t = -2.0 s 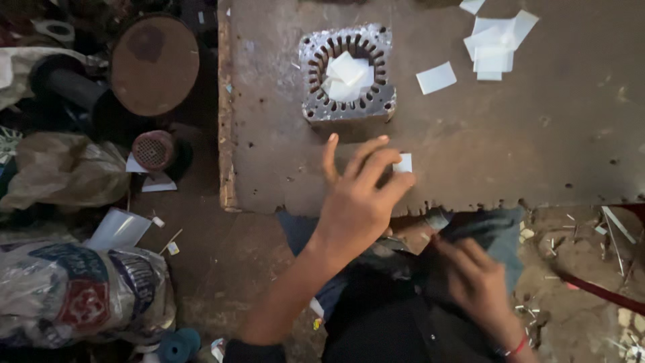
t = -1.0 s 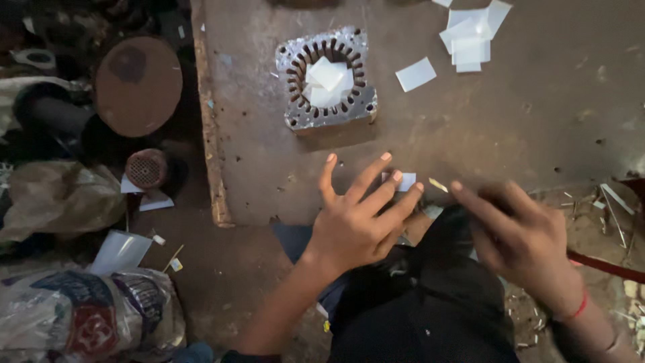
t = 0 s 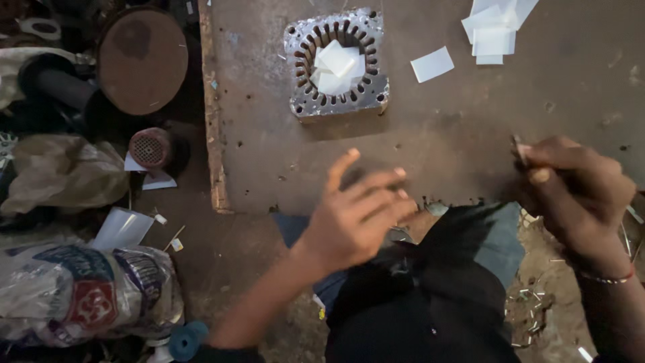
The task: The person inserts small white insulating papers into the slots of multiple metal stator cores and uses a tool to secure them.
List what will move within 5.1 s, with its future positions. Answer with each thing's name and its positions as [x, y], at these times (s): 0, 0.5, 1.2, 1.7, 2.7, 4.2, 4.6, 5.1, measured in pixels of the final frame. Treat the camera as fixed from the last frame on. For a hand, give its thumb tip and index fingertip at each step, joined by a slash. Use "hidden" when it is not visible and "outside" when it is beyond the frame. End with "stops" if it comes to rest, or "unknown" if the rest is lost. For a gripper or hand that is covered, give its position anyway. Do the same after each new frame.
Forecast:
red-handled screwdriver: [523, 161] [530, 159] [529, 169] [461, 171] [523, 189] [552, 189] [507, 180] [443, 185]
small white insulating paper: [398, 194] [349, 67] hidden hidden hidden hidden hidden hidden
small white insulating paper: [431, 65] [431, 65] [427, 159] [425, 169] [414, 171] [422, 171] [422, 174] [413, 174]
left hand: [396, 205]/[410, 204] [376, 71]/[382, 42] [429, 201]/[436, 169] [431, 210]/[442, 183] [431, 191]/[423, 183] [413, 192]/[431, 184] [424, 217]/[437, 191] [414, 212]/[424, 185]
right hand: [536, 170]/[528, 154] [537, 167]/[523, 153] [527, 163]/[522, 154] [510, 205]/[470, 170] [531, 196]/[520, 171] [555, 191]/[545, 178] [519, 194]/[511, 169] [488, 227]/[452, 184]

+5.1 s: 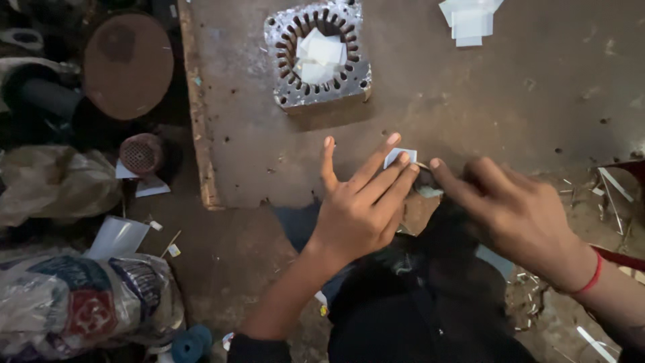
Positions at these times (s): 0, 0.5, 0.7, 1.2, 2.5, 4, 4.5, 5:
red-handled screwdriver: [429, 168] [420, 185] [464, 172] [530, 127] [541, 114] [478, 130] [424, 147] [448, 184]
small white insulating paper: [400, 159] [390, 159] [392, 177] [328, 40] hidden hidden hidden hidden
small white insulating paper: hidden hidden hidden hidden hidden [404, 142] [404, 149] [403, 160]
small white insulating paper: hidden hidden hidden hidden [449, 21] [461, 51] stops
left hand: [402, 195]/[411, 168] [409, 195]/[404, 162] [405, 202]/[406, 187] [340, 49]/[333, 13] [441, 61]/[457, 29] [408, 178]/[411, 152] [419, 185]/[408, 159] [420, 181]/[411, 155]
right hand: [475, 208]/[438, 165] [474, 209]/[429, 182] [481, 193]/[456, 175] [538, 137]/[528, 119] [542, 119]/[527, 115] [481, 147]/[472, 126] [469, 203]/[431, 149] [481, 195]/[442, 173]

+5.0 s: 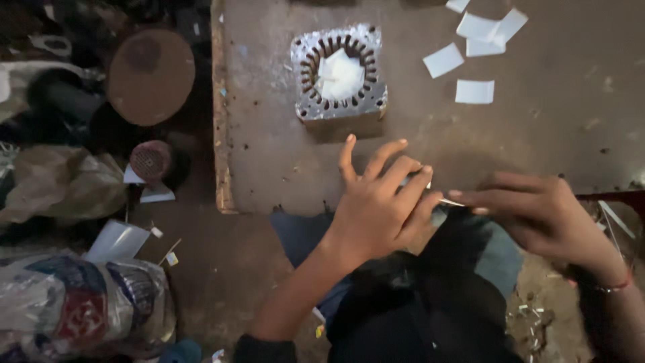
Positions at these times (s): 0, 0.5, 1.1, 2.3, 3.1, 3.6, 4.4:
red-handled screwdriver: [462, 205] [510, 159] [449, 180] [446, 182] [452, 174] [453, 176] [450, 189]
small white insulating paper: [417, 179] [415, 166] [426, 169] [422, 173] [421, 171] [422, 177] [421, 190]
left hand: [434, 201]/[425, 175] [437, 173]/[431, 160] [440, 204]/[436, 182] [441, 206]/[433, 189] [447, 202]/[432, 182] [414, 182]/[413, 166] [422, 213]/[428, 194]
right hand: [493, 217]/[456, 194] [515, 168]/[508, 153] [490, 216]/[458, 181] [488, 233]/[453, 184] [488, 223]/[457, 167] [489, 222]/[461, 173] [496, 234]/[459, 186]

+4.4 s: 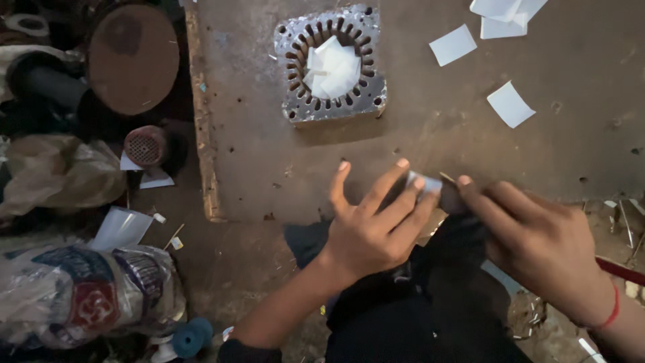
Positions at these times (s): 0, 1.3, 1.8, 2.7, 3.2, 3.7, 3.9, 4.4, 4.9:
red-handled screwdriver: [455, 183] [550, 149] [567, 147] [602, 143] [472, 168] [443, 188] [438, 180] [464, 225] [445, 184]
small white insulating paper: [423, 186] [324, 58] hidden hidden hidden hidden hidden hidden hidden
small white insulating paper: [511, 104] [537, 153] [533, 153] [416, 154] [426, 165] [420, 176] [413, 173] [407, 165] [416, 185]
left hand: [424, 211]/[430, 190] [349, 76]/[354, 60] [370, 86]/[394, 59] [402, 174]/[411, 158] [423, 214]/[439, 182] [421, 216]/[426, 190] [422, 204]/[424, 179] [405, 190]/[414, 178] [412, 226]/[430, 198]
right hand: [502, 230]/[465, 181] [555, 155]/[550, 138] [581, 125]/[551, 117] [631, 119]/[582, 121] [528, 214]/[479, 169] [497, 228]/[445, 181] [488, 215]/[445, 175] [512, 246]/[469, 220] [498, 233]/[455, 186]

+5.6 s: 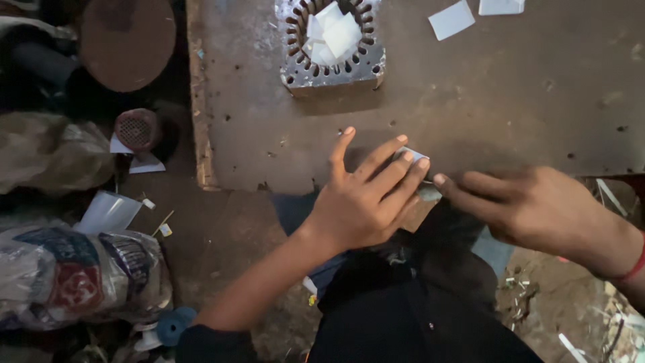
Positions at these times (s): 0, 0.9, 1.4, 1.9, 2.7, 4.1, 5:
red-handled screwdriver: [433, 183] [525, 145] [504, 122] [460, 109] [537, 70] [546, 58] [568, 52]
small white insulating paper: [451, 20] [457, 38] [410, 137] [413, 138] [417, 140] [419, 138] [425, 139]
left hand: [414, 196]/[417, 165] [430, 80]/[450, 46] [400, 156]/[410, 140] [403, 158]/[411, 141] [418, 164]/[416, 142] [411, 163]/[422, 140] [413, 174]/[427, 141]
right hand: [495, 215]/[441, 179] [531, 151]/[526, 133] [495, 167]/[487, 112] [499, 147]/[474, 116] [539, 87]/[534, 80] [550, 71]/[550, 77] [588, 81]/[581, 53]

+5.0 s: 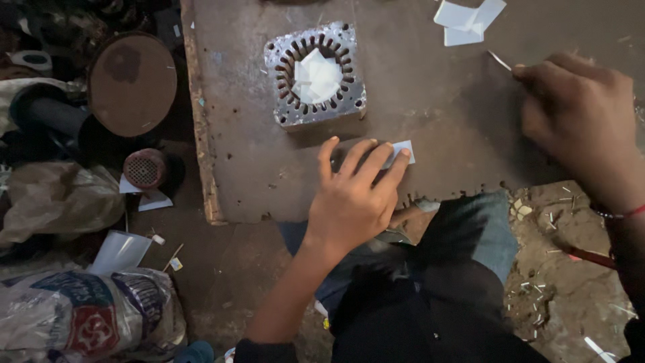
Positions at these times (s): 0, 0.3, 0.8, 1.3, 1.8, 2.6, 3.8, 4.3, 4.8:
red-handled screwdriver: [510, 70] [536, 76] [535, 59] [603, 59] [571, 135] [450, 152] [425, 172] [418, 204] [493, 165]
small white insulating paper: [400, 153] [399, 152] [404, 156] [404, 156] [404, 166] [402, 171] [401, 168] [397, 180] [398, 167]
left hand: [395, 185]/[403, 155] [394, 184]/[402, 154] [392, 187]/[404, 158] [395, 193]/[407, 162] [398, 194]/[408, 163] [405, 204]/[416, 178] [407, 203]/[404, 174] [398, 211]/[409, 181] [394, 195]/[405, 187]
right hand: [531, 92]/[520, 70] [545, 99]/[545, 104] [562, 100]/[553, 77] [585, 124]/[577, 106] [547, 184]/[530, 151] [494, 200]/[450, 160] [480, 211]/[433, 176] [482, 225]/[423, 202] [506, 165]/[483, 136]

